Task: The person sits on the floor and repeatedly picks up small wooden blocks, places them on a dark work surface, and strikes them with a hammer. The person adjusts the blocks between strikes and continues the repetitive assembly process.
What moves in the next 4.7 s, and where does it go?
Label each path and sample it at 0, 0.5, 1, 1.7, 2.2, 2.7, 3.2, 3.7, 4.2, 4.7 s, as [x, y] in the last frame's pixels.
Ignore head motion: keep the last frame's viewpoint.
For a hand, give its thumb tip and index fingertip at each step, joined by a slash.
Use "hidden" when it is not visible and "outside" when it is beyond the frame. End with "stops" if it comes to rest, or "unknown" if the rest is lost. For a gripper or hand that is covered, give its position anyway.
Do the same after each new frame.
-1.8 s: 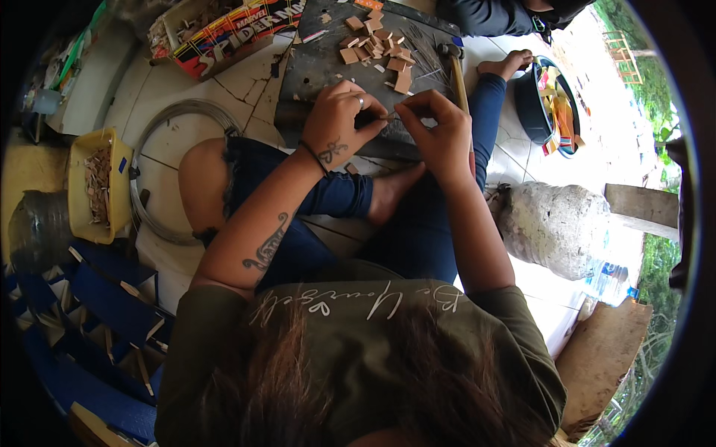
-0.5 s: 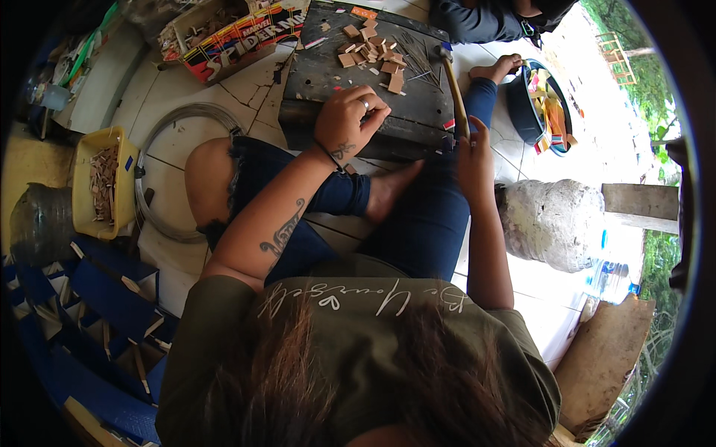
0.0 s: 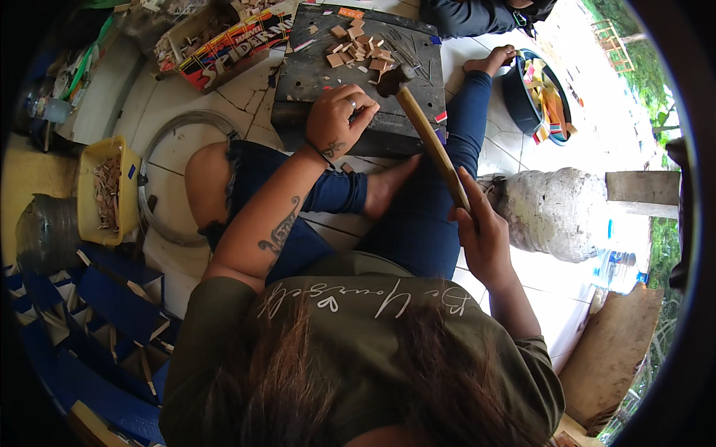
hammer with wooden handle: [427, 136] [417, 130] [421, 131] [448, 91] [433, 65] [433, 65] [433, 65] [433, 65] [445, 81] [441, 120]
small wooden block: hidden hidden hidden hidden [387, 116] [382, 115] [381, 117] [361, 103] hidden hidden
left hand: [376, 108]/[372, 108] [374, 108]/[368, 109] [374, 108]/[368, 110] [372, 106]/[369, 106] [386, 118]/[379, 120] [380, 112]/[380, 123] [379, 112]/[378, 121] [366, 108]/[365, 102] [364, 102]/[359, 104] [364, 99]/[358, 101]
right hand: [459, 212]/[459, 172] [453, 209]/[451, 167] [456, 207]/[454, 166] [454, 141]/[464, 115] [412, 112]/[412, 100] [392, 95]/[390, 98] [392, 92]/[392, 96] [401, 109]/[411, 89] [456, 126]/[462, 109] [455, 192]/[462, 150]

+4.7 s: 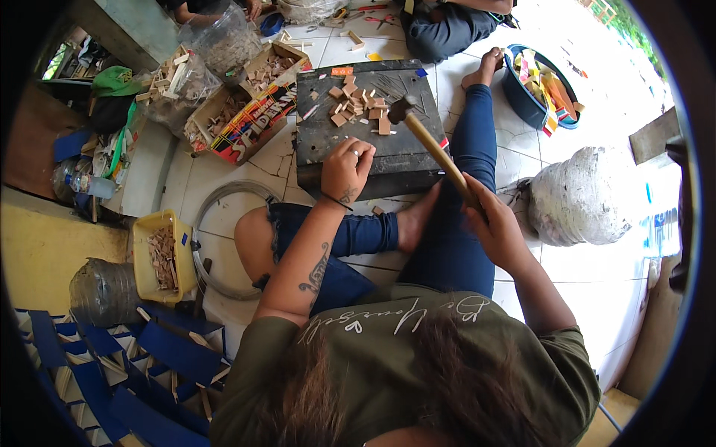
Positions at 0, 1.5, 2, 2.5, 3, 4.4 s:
hammer with wooden handle: [434, 150] [412, 159] [414, 159] [434, 124] [425, 87] [416, 95]
right hand: [468, 210]/[464, 170] [457, 209]/[445, 171] [457, 209]/[447, 170] [466, 177]/[461, 144] [455, 119]/[450, 98] [411, 106]/[417, 99]

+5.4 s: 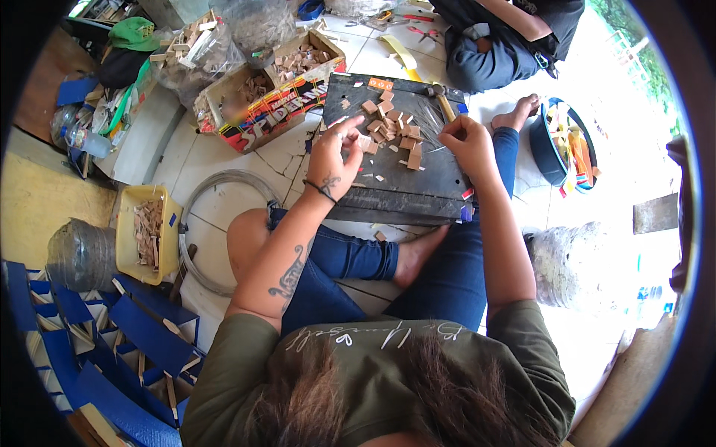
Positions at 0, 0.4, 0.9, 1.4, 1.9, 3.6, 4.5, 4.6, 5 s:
hammer with wooden handle: [447, 111] [447, 111] [447, 111] [447, 111] [447, 111] [447, 111] [447, 111] [447, 111] [470, 135]
small wooden block: [367, 144] [399, 198] [398, 192] [400, 187] [398, 192] [397, 191] hidden hidden hidden
thin metal wire pin: hidden [416, 171] [415, 191] [420, 193] [410, 191] [402, 190] hidden hidden hidden
left hand: [359, 142]/[365, 131] [394, 201]/[395, 196] [397, 199]/[399, 192] [398, 192]/[398, 184] [395, 197]/[393, 193] [396, 197]/[394, 192] [400, 191]/[395, 191] stops
right hand: [442, 138]/[444, 137] [422, 173]/[416, 167] [422, 180]/[421, 174] [429, 179]/[431, 175] [415, 185]/[420, 181] [406, 187]/[411, 182] [430, 181]/[444, 165] [455, 180]/[474, 157] [490, 181]/[487, 165]

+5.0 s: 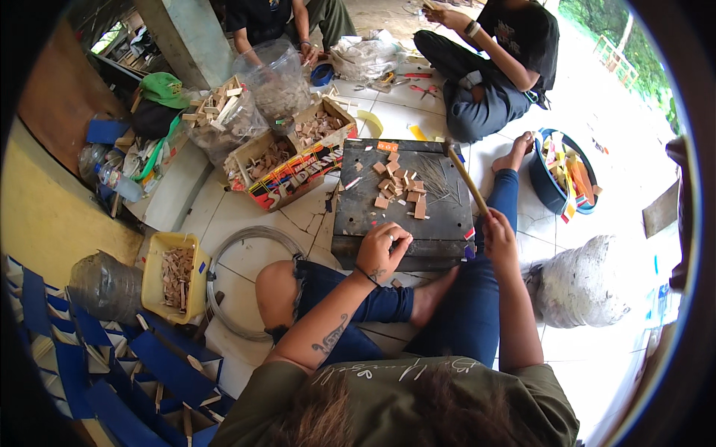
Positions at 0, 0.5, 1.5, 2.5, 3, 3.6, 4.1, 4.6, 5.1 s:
hammer with wooden handle: [469, 182] [515, 206] [448, 247] [466, 227] [458, 194] [457, 193] [457, 193] [460, 196] [457, 241]
small wooden block: hidden hidden hidden hidden [407, 243] [419, 249] [420, 248] hidden hidden
left hand: [410, 239]/[404, 240] [408, 236]/[402, 238] [406, 235]/[401, 236] [406, 235]/[403, 236] [405, 237]/[405, 238] [418, 240]/[420, 251] [418, 242]/[420, 249] [408, 233]/[407, 230] [410, 227]/[404, 229]
right hand: [489, 220]/[486, 207] [505, 251]/[495, 252] [479, 300]/[473, 268] [492, 278]/[490, 249] [463, 228]/[469, 208] [421, 226]/[423, 230] [422, 227]/[424, 227] [470, 236]/[480, 217] [487, 291]/[484, 264]

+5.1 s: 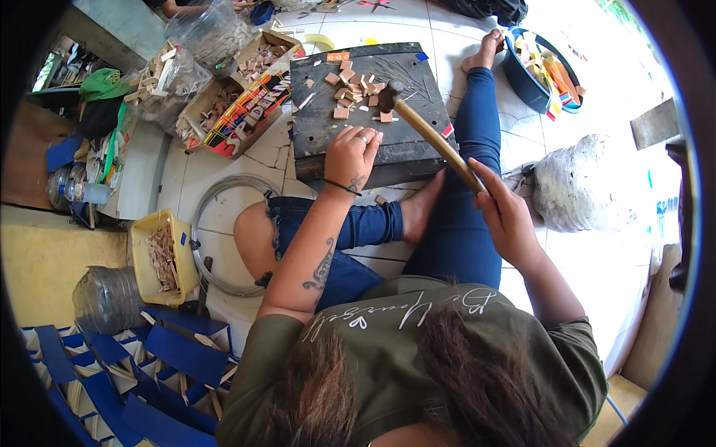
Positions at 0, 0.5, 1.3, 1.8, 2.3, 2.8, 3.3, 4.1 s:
hammer with wooden handle: [433, 137] [424, 141] [433, 138] [432, 138] [432, 134] [446, 78] [413, 69] [411, 72]
left hand: [380, 135]/[374, 138] [380, 135]/[373, 139] [378, 136]/[373, 141] [378, 136]/[374, 141] [379, 136]/[373, 141] [368, 135]/[364, 135] [174, 239]/[178, 244] [346, 121]/[344, 108]
right hand: [480, 193]/[471, 162] [482, 204]/[466, 167] [482, 205]/[470, 168] [481, 204]/[469, 167] [484, 202]/[470, 168] [474, 127]/[469, 99] [430, 94]/[432, 78] [417, 73]/[415, 71]

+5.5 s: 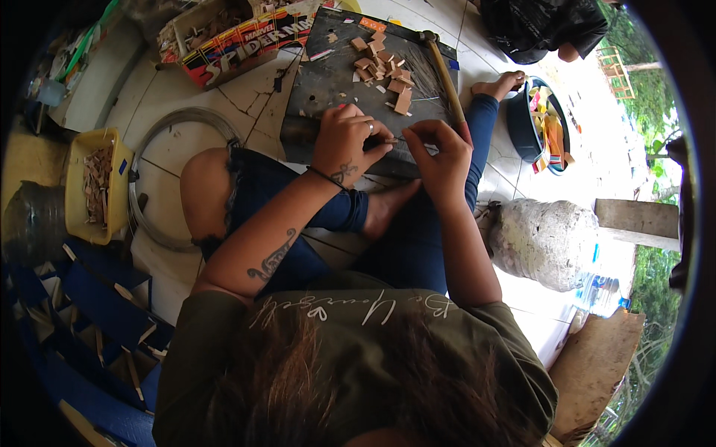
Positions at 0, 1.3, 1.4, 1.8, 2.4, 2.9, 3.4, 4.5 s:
hammer with wooden handle: [447, 83] [462, 71] [481, 87] [461, 153] [442, 164] [441, 165] [447, 160] [461, 155]
right hand: [406, 133]/[414, 129] [471, 114]/[473, 100] [483, 146]/[480, 128] [481, 235]/[486, 200] [478, 233]/[481, 199] [476, 235]/[477, 202] [478, 235]/[480, 202] [479, 232]/[485, 200]

